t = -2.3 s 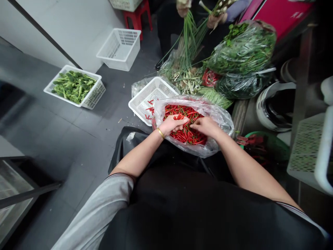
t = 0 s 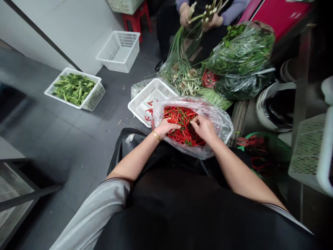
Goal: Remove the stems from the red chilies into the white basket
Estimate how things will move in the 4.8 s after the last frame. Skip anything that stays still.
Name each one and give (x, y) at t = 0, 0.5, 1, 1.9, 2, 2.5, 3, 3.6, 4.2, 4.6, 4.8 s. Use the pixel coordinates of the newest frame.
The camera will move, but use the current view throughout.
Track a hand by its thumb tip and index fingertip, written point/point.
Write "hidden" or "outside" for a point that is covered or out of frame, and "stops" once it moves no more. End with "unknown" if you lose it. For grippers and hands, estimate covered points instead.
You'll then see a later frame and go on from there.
handful of red chilies: (171, 122) (185, 127) (176, 125) (180, 131) (184, 133) (181, 125) (169, 121) (172, 123) (147, 91) hidden hidden
left hand: (181, 126)/(175, 126) (186, 131)/(186, 130) (186, 133)/(180, 127) (182, 133)/(181, 132) (185, 136)/(185, 135) (188, 131)/(187, 128) (173, 126)/(171, 122) (178, 129)/(175, 125) (154, 95)/(149, 89) (183, 121)/(181, 126) (186, 125)/(183, 131)
right hand: (189, 125)/(190, 126) (191, 127)/(195, 131) (186, 137)/(187, 141) (184, 137)/(186, 136) (187, 135)/(188, 134) (188, 132)/(189, 137) (173, 134)/(175, 133) (180, 125)/(182, 127) (175, 140)/(173, 138) (181, 126)/(184, 121) (181, 129)/(183, 125)

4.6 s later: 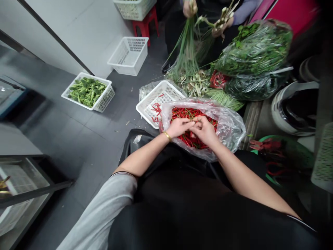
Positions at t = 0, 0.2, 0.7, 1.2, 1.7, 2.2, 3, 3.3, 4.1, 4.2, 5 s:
handful of red chilies: (187, 123) (190, 125) (174, 121) (178, 129) (187, 129) (168, 132) (173, 126) (176, 124) (182, 133) (184, 134) (162, 99)
left hand: (192, 121)/(190, 127) (195, 126)/(192, 132) (182, 119)/(182, 122) (178, 132)/(179, 131) (189, 132)/(187, 131) (176, 126)/(176, 127) (183, 129)/(174, 129) (186, 126)/(178, 127) (194, 139)/(187, 139) (194, 141)/(186, 140) (167, 104)/(164, 100)
right hand: (190, 127)/(193, 122) (190, 130)/(192, 126) (183, 133)/(185, 131) (184, 133)/(184, 133) (190, 130)/(190, 133) (174, 139)/(175, 134) (184, 142)/(185, 137) (192, 130)/(198, 133) (194, 129)/(196, 131) (192, 132)/(193, 131) (204, 127)/(205, 121)

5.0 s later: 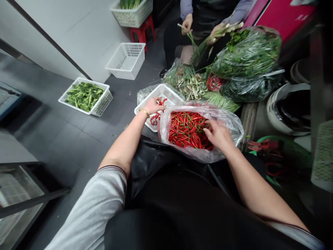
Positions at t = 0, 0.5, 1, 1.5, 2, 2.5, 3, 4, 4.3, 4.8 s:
handful of red chilies: hidden hidden hidden (184, 138) (167, 133) (186, 140) (173, 136) (181, 132) (187, 131) (183, 128)
left hand: (165, 107)/(162, 103) (184, 160)/(182, 161) (187, 151)/(187, 152) (189, 131)/(184, 135) (174, 123)/(172, 127) (191, 144)/(190, 145) (181, 128)/(178, 132) (187, 121)/(185, 127) (193, 123)/(187, 130) (186, 120)/(185, 123)
right hand: (204, 129)/(204, 124) (194, 147)/(197, 141) (195, 134)/(198, 135) (188, 141)/(191, 147) (179, 139)/(181, 137) (191, 134)/(194, 140) (190, 144)/(190, 143) (188, 132)/(191, 136) (192, 121)/(195, 128) (189, 129)/(192, 137)

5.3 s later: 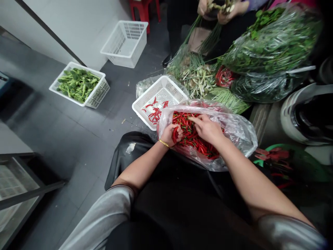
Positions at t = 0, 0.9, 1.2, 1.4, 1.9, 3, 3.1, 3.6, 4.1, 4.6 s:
handful of red chilies: (175, 133) (189, 136) (189, 136) (188, 135) (189, 137) (191, 138) (190, 139) (184, 129) (178, 138) (183, 135)
left hand: (180, 125)/(179, 131) (201, 141)/(192, 140) (199, 139)/(191, 142) (196, 140)/(188, 141) (197, 141)/(189, 144) (199, 143)/(195, 142) (199, 145)/(194, 145) (193, 137)/(189, 131) (184, 132)/(184, 134) (193, 140)/(188, 137)
right hand: (192, 127)/(188, 121) (197, 129)/(200, 136) (196, 132)/(199, 138) (196, 132)/(199, 136) (195, 133)/(201, 138) (199, 134)/(203, 146) (199, 130)/(199, 141) (193, 125)/(198, 130) (191, 140)/(192, 137) (183, 143)/(194, 150)

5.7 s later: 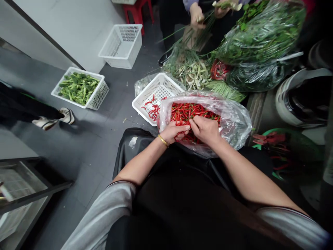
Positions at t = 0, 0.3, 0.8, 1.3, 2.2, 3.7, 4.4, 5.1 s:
handful of red chilies: (181, 124) (158, 105) hidden hidden hidden hidden hidden hidden
handful of red chilies: hidden hidden (194, 120) (171, 114) (188, 121) hidden (183, 119) (191, 130)
left hand: (194, 128)/(187, 129) (168, 107)/(164, 108) (197, 121)/(193, 120) (180, 113)/(178, 117) (196, 124)/(194, 127) (199, 159)/(195, 159) (193, 118)/(189, 123) (201, 137)/(193, 137)
right hand: (192, 118)/(196, 124) (193, 131)/(194, 127) (199, 116)/(201, 119) (190, 130)/(188, 128) (203, 128)/(205, 125) (201, 129)/(204, 133) (199, 130)/(203, 129) (195, 130)/(194, 131)

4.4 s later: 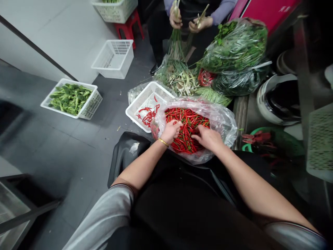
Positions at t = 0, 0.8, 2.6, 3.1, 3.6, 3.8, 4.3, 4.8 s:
handful of red chilies: (176, 124) (184, 134) (193, 141) (177, 127) (180, 132) (178, 131) (178, 126) (182, 130)
left hand: (185, 122)/(181, 127) (194, 140)/(186, 141) (196, 145)/(193, 146) (187, 131)/(183, 131) (190, 134)/(186, 136) (189, 133)/(185, 137) (188, 126)/(185, 128) (193, 133)/(191, 134)
right hand: (192, 134)/(196, 132) (187, 133)/(186, 135) unknown

